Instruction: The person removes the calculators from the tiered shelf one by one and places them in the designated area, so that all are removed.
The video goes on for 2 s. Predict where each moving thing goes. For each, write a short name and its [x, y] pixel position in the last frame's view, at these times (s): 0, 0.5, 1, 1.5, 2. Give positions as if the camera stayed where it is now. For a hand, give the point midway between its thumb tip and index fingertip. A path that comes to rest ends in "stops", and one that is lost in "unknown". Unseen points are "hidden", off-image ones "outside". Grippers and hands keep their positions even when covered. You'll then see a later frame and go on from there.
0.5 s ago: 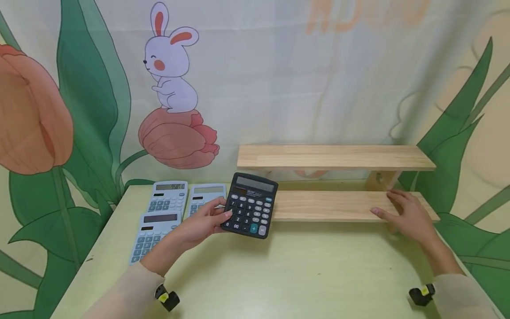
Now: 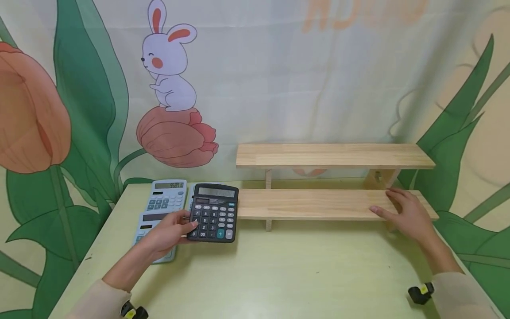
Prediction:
black calculator: [214, 213] [210, 228] [205, 234] [202, 236] [202, 238]
left hand: [204, 215] [201, 229] [196, 235] [190, 238] [189, 243]

